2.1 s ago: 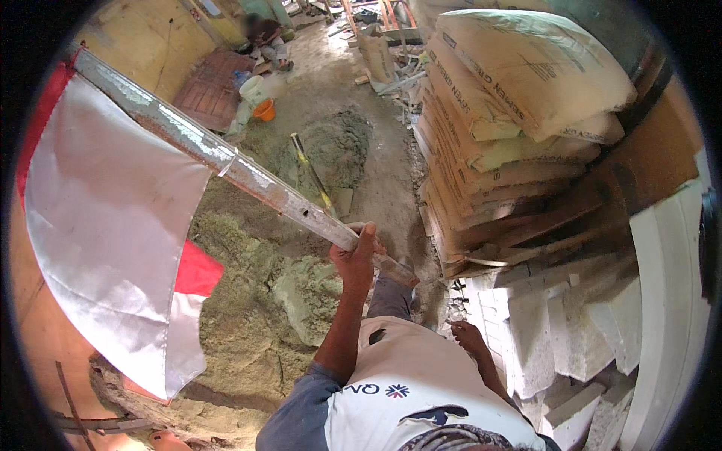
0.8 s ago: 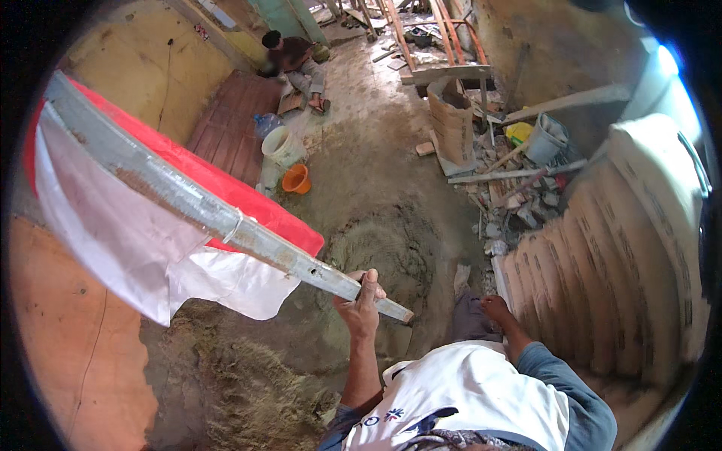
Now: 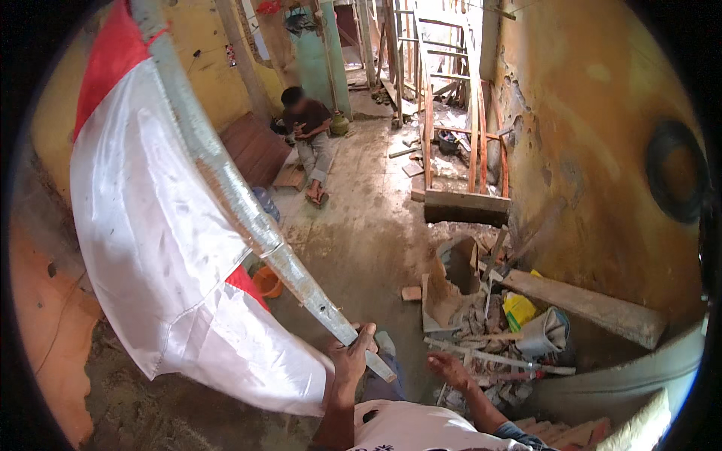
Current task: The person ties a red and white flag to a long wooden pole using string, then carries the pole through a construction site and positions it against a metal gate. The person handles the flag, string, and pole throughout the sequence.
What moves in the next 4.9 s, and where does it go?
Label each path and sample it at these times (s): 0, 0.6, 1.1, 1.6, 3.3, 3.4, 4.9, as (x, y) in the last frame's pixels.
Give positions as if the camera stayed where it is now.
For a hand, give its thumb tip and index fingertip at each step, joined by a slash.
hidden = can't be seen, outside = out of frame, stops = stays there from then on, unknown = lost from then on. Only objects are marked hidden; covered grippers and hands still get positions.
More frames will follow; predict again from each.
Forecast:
pole with red and white flag: (237, 203) (335, 76) (387, 68) (415, 66) (377, 49) (377, 49) (385, 15)
left hand: (371, 325)/(369, 334) (380, 151)/(379, 157) (374, 151)/(376, 156) (343, 225)/(338, 230) (352, 130)/(351, 132) (352, 129)/(351, 131) (379, 42)/(381, 43)
right hand: (432, 361)/(430, 355) (381, 219)/(385, 217) (396, 148)/(397, 151) (418, 118)/(419, 122) (384, 69)/(383, 72) (383, 68)/(383, 71) (382, 33)/(380, 35)

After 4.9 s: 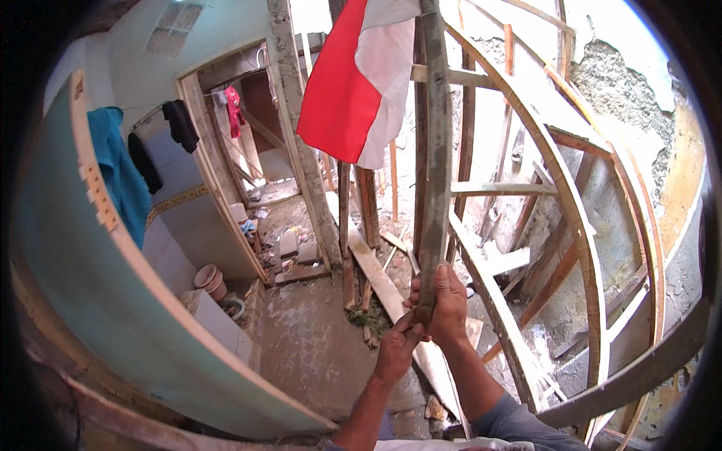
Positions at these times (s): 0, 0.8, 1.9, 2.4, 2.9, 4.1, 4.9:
pole with red and white flag: (435, 101) (502, 31) (478, 14) (486, 21) (533, 95) (612, 285) hidden
left hand: (422, 324)/(424, 308) (377, 185)/(383, 186) (431, 79)/(427, 67) (428, 73)/(426, 70) (424, 65)/(422, 64) (535, 357)/(558, 365) unknown
right hand: (444, 265)/(423, 276) (492, 98)/(485, 101) (475, 34)/(485, 34) (486, 50)/(494, 49) (477, 195)/(503, 200) (412, 420)/(418, 436) outside

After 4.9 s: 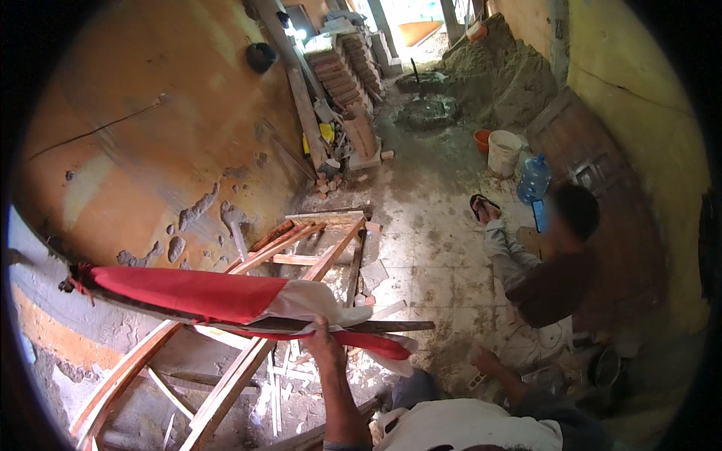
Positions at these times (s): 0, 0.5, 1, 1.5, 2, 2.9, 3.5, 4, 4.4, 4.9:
pole with red and white flag: (237, 324) (256, 205) (304, 134) (326, 114) (360, 75) (378, 44) (399, 32) (404, 30) (419, 40) (425, 44)
left hand: (317, 313)/(308, 305) (318, 199)/(307, 198) (351, 131)/(339, 135) (367, 102)/(367, 103) (388, 71)/(389, 73) (398, 48)/(400, 50) (402, 41)/(403, 42) (407, 36)/(409, 39) (400, 52)/(401, 55) (395, 55)/(395, 57)
right hand: (467, 363)/(475, 348) (481, 300)/(483, 302) (459, 222)/(465, 226) (413, 132)/(414, 126) (404, 92)/(407, 89) (403, 54)/(410, 55) (404, 50)/(407, 52) (406, 42)/(407, 44) (418, 46)/(420, 48) (422, 49)/(424, 50)

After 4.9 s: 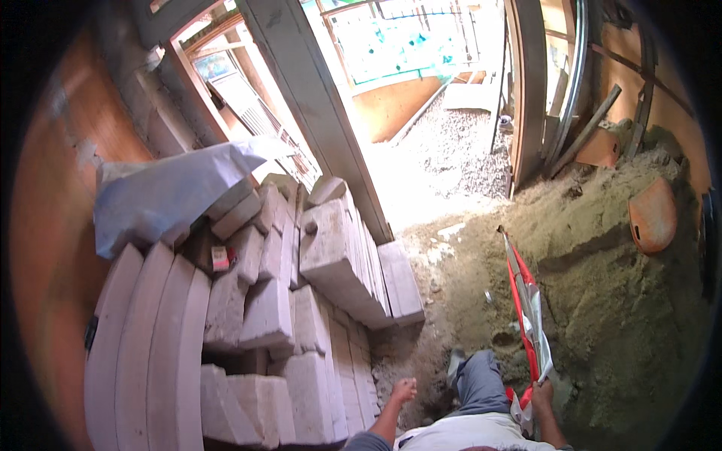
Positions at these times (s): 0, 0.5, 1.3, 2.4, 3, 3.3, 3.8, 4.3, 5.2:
pole with red and white flag: (527, 310) (478, 233) (422, 156) (346, 126) (324, 93) (319, 77) (315, 64) (316, 55) (302, 25)
left hand: (415, 377)/(416, 382) (422, 328)/(423, 335) (415, 179)/(417, 185) (350, 121)/(350, 123) (327, 92)/(328, 93) (319, 76)/(320, 77) (312, 58)/(312, 60) (312, 49)/(313, 49) (305, 60)/(304, 59)
right hand: (534, 381)/(539, 378) (509, 269)/(511, 265) (461, 182)/(462, 182) (388, 126)/(392, 128) (372, 123)/(374, 125) (362, 115)/(364, 116) (352, 110)/(353, 111) (329, 90)/(330, 92) (308, 30)/(310, 32)

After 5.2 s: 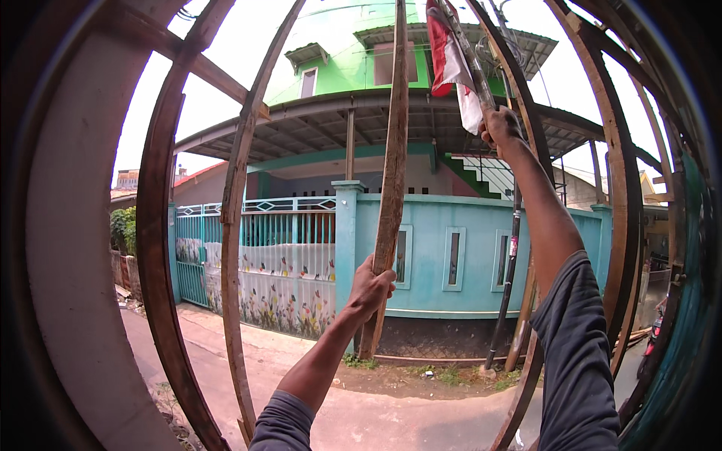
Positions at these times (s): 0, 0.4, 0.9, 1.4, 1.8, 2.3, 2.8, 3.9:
pole with red and white flag: (465, 51) (450, 35) (429, 45) (448, 40) (433, 24) (423, 33) (422, 48) (436, 107)
long wooden beam: (396, 158) (353, 167) (314, 180) (326, 187) (337, 150) (354, 165) (396, 176) (472, 232)
left hand: (395, 274)/(390, 262) (387, 287)/(379, 256) (385, 307)/(381, 276) (382, 320)/(381, 298) (387, 328)/(385, 305) (379, 365)/(377, 341) (391, 387)/(399, 380) (407, 449)/(414, 439)
right hand: (481, 100)/(480, 119) (465, 78)/(461, 82) (447, 75)/(446, 81) (467, 57)/(469, 65) (453, 49)/(456, 54) (437, 57)/(440, 65) (436, 79)/(439, 84) (451, 135)/(438, 139)

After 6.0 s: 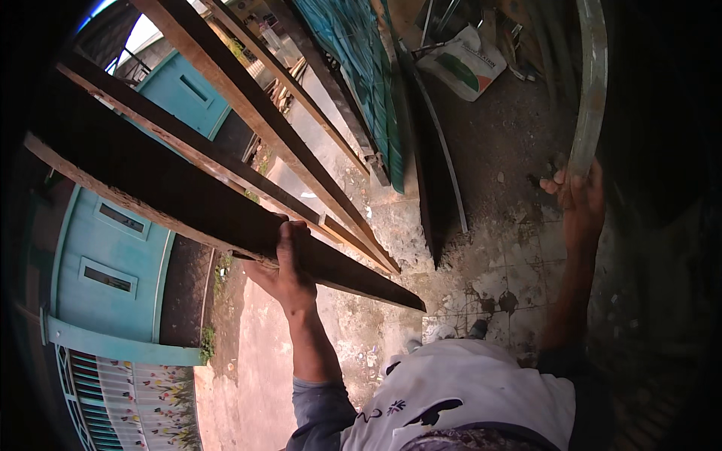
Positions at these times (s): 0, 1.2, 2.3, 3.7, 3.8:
pole with red and white flag: (593, 68) (627, 92) (601, 52) (576, 63) (575, 62)
long wooden beam: (231, 220) (395, 46) (364, 58) (406, 45) (406, 45)
left hand: (284, 224)/(269, 218) (453, 117)/(435, 101) (409, 97)/(393, 89) (476, 154)/(462, 150) (486, 166)/(475, 165)
right hand: (579, 168)/(570, 150) (611, 234)/(624, 232) (603, 179)/(605, 179) (584, 195)/(583, 191) (585, 189)/(584, 186)

